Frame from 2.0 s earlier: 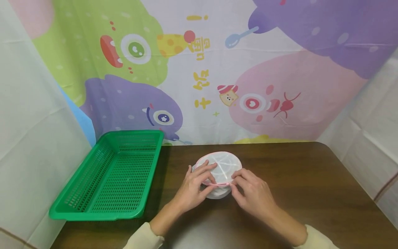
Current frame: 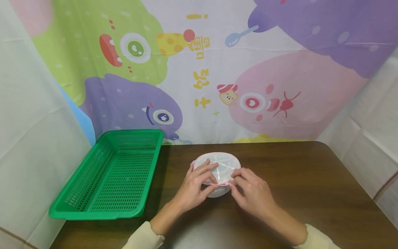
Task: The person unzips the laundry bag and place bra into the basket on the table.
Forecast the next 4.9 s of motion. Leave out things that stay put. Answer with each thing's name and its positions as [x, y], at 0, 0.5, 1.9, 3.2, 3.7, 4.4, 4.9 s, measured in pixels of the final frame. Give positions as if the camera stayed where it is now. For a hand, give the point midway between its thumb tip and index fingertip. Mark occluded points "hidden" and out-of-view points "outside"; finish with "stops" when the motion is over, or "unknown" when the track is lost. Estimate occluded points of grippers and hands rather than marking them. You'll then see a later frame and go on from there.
left hand: [214, 183] [213, 184] [199, 164] [204, 171] [204, 176] [210, 184] [205, 166]
right hand: [229, 182] [231, 182] [221, 185] [232, 180] [235, 176] [235, 171] [232, 176]

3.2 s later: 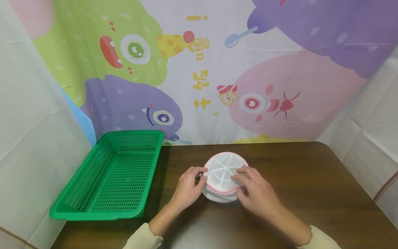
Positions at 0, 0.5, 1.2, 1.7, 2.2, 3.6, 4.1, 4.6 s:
left hand: [204, 172] [204, 177] [210, 185] [205, 167] [206, 172] [213, 189] [218, 193] [211, 183]
right hand: [232, 180] [235, 176] [235, 171] [232, 176] [232, 178] [235, 176] [238, 176] [237, 173]

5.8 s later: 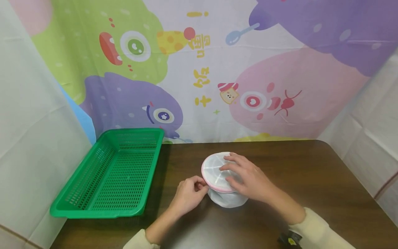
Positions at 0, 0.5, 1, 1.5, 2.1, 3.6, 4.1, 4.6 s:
right hand: [221, 173] [219, 179] [221, 180] [221, 180] [222, 175] [224, 182] [225, 174] [226, 166]

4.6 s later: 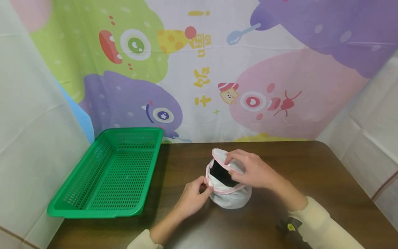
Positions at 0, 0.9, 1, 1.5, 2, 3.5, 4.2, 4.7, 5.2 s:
left hand: [208, 184] [208, 185] [208, 185] [208, 185] [207, 185] [205, 182] [203, 172] [205, 165] [208, 167]
right hand: [226, 166] [229, 142] [229, 140] [237, 130] [242, 130] [245, 141] [246, 146] [245, 151] [240, 165]

